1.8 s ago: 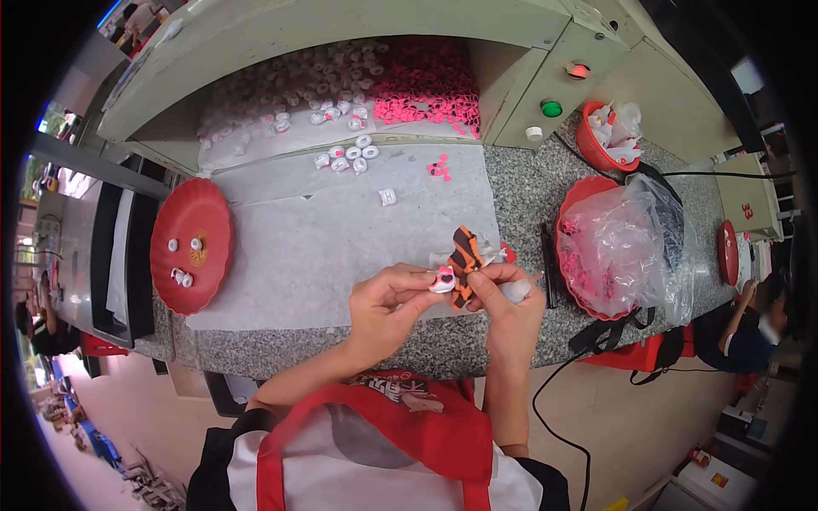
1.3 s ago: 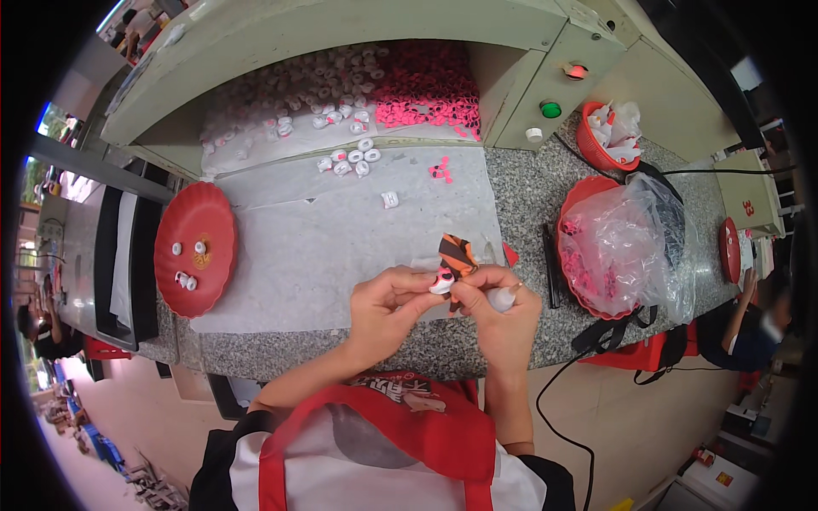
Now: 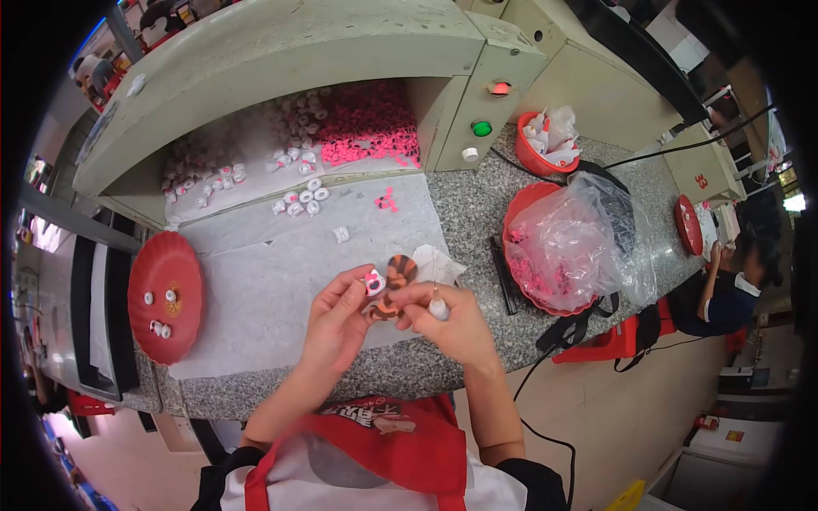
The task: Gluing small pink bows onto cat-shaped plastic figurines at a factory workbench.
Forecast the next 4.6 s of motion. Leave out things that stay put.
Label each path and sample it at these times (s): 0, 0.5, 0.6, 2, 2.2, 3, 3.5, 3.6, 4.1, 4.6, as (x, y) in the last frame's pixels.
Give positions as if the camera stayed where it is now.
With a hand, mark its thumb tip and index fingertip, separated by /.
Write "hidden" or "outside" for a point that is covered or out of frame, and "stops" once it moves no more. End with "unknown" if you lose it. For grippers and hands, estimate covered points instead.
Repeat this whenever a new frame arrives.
white cat figurine: (373, 282) (356, 296) (353, 297) (370, 317) (359, 312) (352, 326) (363, 337) stops
orange and black striped cloth: (394, 284) (372, 323) stops
small glue bottle: (438, 308) (452, 208) stops
black utility knife: (502, 276) hidden hidden (442, 310) (422, 314) (383, 333) (375, 341) (374, 341) (372, 340) (380, 343)
left hand: (356, 285)/(371, 269) (335, 299)/(354, 283) (331, 295)/(353, 280) (352, 315)/(372, 295) (342, 312)/(360, 291) (330, 321)/(352, 305) (348, 335)/(365, 314) stops
right hand: (407, 306)/(395, 297) (452, 209)/(487, 193) (448, 235)/(480, 215) (458, 333)/(451, 315) (441, 334)/(433, 321) (394, 330)/(387, 304) (356, 371)/(391, 336) (357, 367)/(393, 336) (356, 360)/(396, 340) (363, 364)/(397, 344)

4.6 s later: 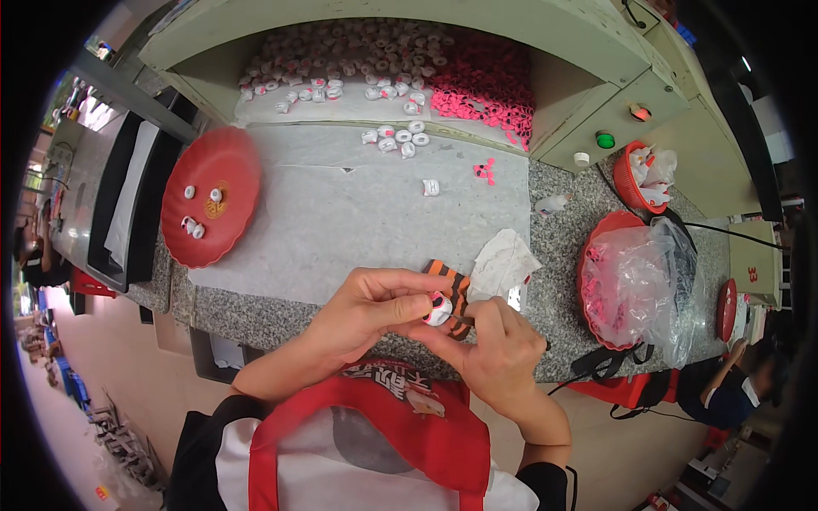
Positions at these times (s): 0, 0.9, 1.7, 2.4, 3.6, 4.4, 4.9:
white cat figurine: (438, 309) (441, 318) (433, 344) (437, 346) (436, 341) (443, 324) (442, 319)
black utility knife: (468, 321) (468, 326) (495, 346) (500, 347) (503, 349) (475, 337) (466, 333)
left hand: (426, 298)/(445, 282) (432, 310)/(449, 292) (435, 326)/(455, 323) (437, 331)/(456, 324) (435, 326)/(453, 319) (431, 316)/(451, 306) (423, 315)/(440, 297)
right hand: (423, 332)/(468, 324) (424, 329)/(481, 332) (433, 357)/(487, 344) (433, 360)/(490, 350) (432, 357)/(488, 350) (429, 354)/(482, 339) (421, 345)/(472, 330)

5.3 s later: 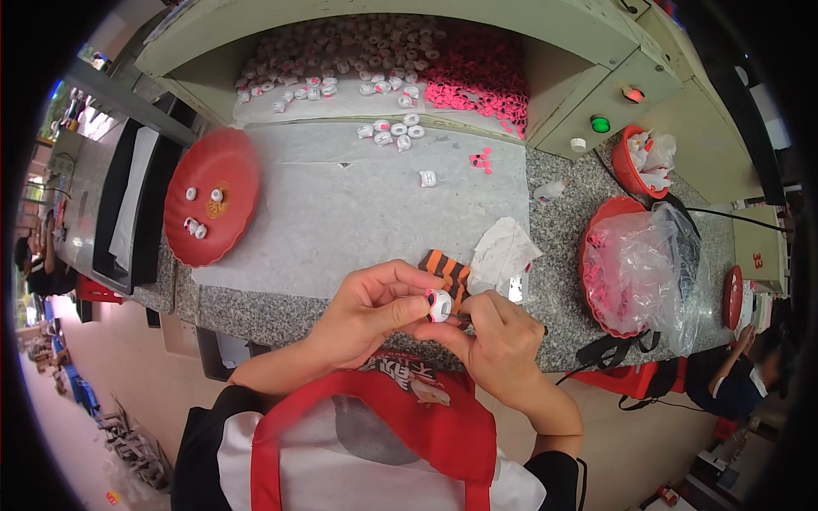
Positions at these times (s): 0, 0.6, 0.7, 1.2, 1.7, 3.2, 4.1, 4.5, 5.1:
white cat figurine: (438, 305) (440, 305) (436, 294) (258, 229) (182, 200) stops
white cat figurine: (427, 179) (427, 179) (427, 179) (427, 178) (428, 178) (401, 228) stops
small glue bottle: (550, 190) (550, 190) (550, 190) (550, 190) (550, 190) (445, 337) (439, 326) stops
black utility knife: (464, 318) (495, 323) (490, 308) (475, 328) (550, 238) (539, 221) stops
left hand: (422, 301)/(437, 285) (422, 297)/(439, 287) (422, 289)/(442, 278) (214, 195)/(206, 179) (416, 184)/(434, 166) (394, 251)/(389, 205) (391, 254)/(388, 210) stops
right hand: (422, 336)/(472, 319) (420, 334)/(469, 318) (436, 328)/(472, 310) (469, 353)/(447, 338) (552, 263)/(579, 243) (439, 334)/(463, 300) (434, 326)/(453, 291) (434, 330)/(447, 298) (440, 324)/(458, 292)

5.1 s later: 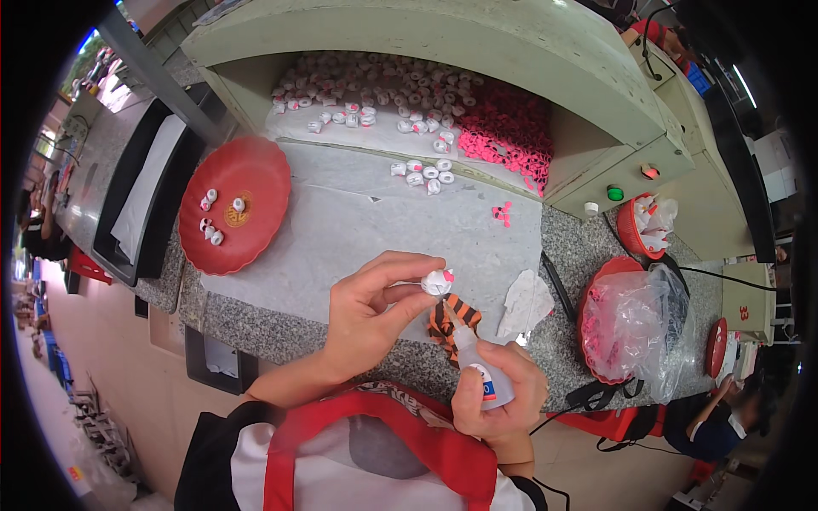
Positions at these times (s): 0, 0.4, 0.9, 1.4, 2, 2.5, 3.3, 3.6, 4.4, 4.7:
white cat figurine: (437, 282) (444, 285) (445, 287) (446, 289) (437, 273) (427, 263) (453, 283) (458, 280) (453, 300) (428, 301)
small glue bottle: (482, 373) (490, 378) (497, 378) (495, 379) (488, 356) (520, 233) (501, 308) (499, 313) (495, 324) (489, 311)
small pink bow: hidden hidden hidden hidden hidden (501, 211) (454, 283) (472, 274) (460, 308) (426, 290)
right hand: (469, 367)/(493, 342) (478, 376)/(498, 349) (481, 375)/(499, 348) (479, 371)/(498, 348) (473, 360)/(490, 329) (506, 234)/(520, 231) (457, 302)/(472, 294) (459, 304)/(464, 279) (454, 311)/(462, 292) (446, 307)/(450, 289)

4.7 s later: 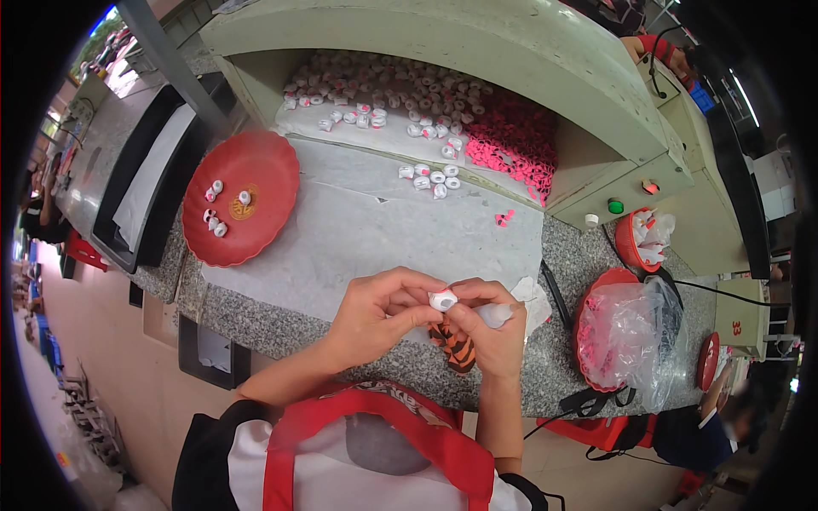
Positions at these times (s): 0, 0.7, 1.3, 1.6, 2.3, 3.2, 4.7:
white cat figurine: (442, 300) (399, 268) (395, 272) (397, 272) (258, 189) stops
white cat figurine: (405, 171) (405, 171) (405, 171) (405, 171) (403, 166) (456, 269) (449, 273)
small glue bottle: (493, 314) (437, 275) (440, 281) (441, 280) (479, 297) (509, 356) (507, 356)
small pink bow: (443, 288) (400, 262) hidden hidden hidden (259, 190) (259, 190)
left hand: (430, 316)/(437, 290) (401, 282)/(393, 252) (392, 284)/(392, 264) (396, 287)/(397, 265) (401, 177)/(404, 157) (447, 286)/(453, 249) (442, 291)/(447, 256)
right hand: (452, 308)/(456, 291) (420, 270)/(413, 263) (414, 273)/(407, 262) (419, 272)/(414, 269) (460, 294)/(475, 273) (496, 356)/(517, 332) (490, 353)/(509, 332)

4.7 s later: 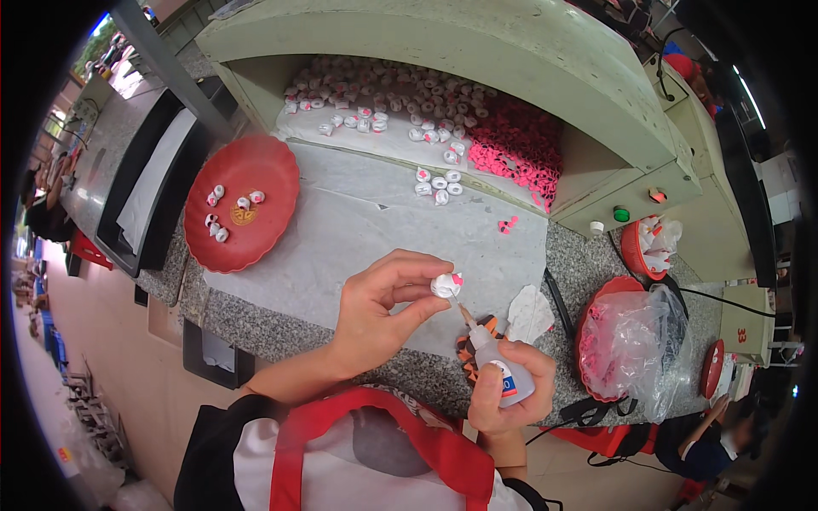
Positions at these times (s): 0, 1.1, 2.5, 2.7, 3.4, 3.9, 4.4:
white cat figurine: (446, 285) (451, 288) (442, 278) (434, 273) (451, 285) (453, 285) (449, 277)
small glue bottle: (502, 372) (500, 380) (509, 261) (509, 270) (497, 308) (492, 310) (491, 313)
small pink bow: hidden hidden (490, 262) (491, 265) (447, 294) (456, 290) (448, 282)
left hand: (438, 303)/(444, 268) (435, 305)/(441, 267) (428, 292)/(433, 263) (423, 290)/(427, 259) (441, 302)/(451, 272) (440, 295)/(451, 273) (433, 278)/(442, 263)
right hand: (484, 368)/(505, 347) (481, 374)/(505, 352) (499, 263)/(507, 257) (496, 270)/(504, 264) (458, 300)/(469, 290) (455, 300)/(466, 286) (455, 297)/(467, 282)

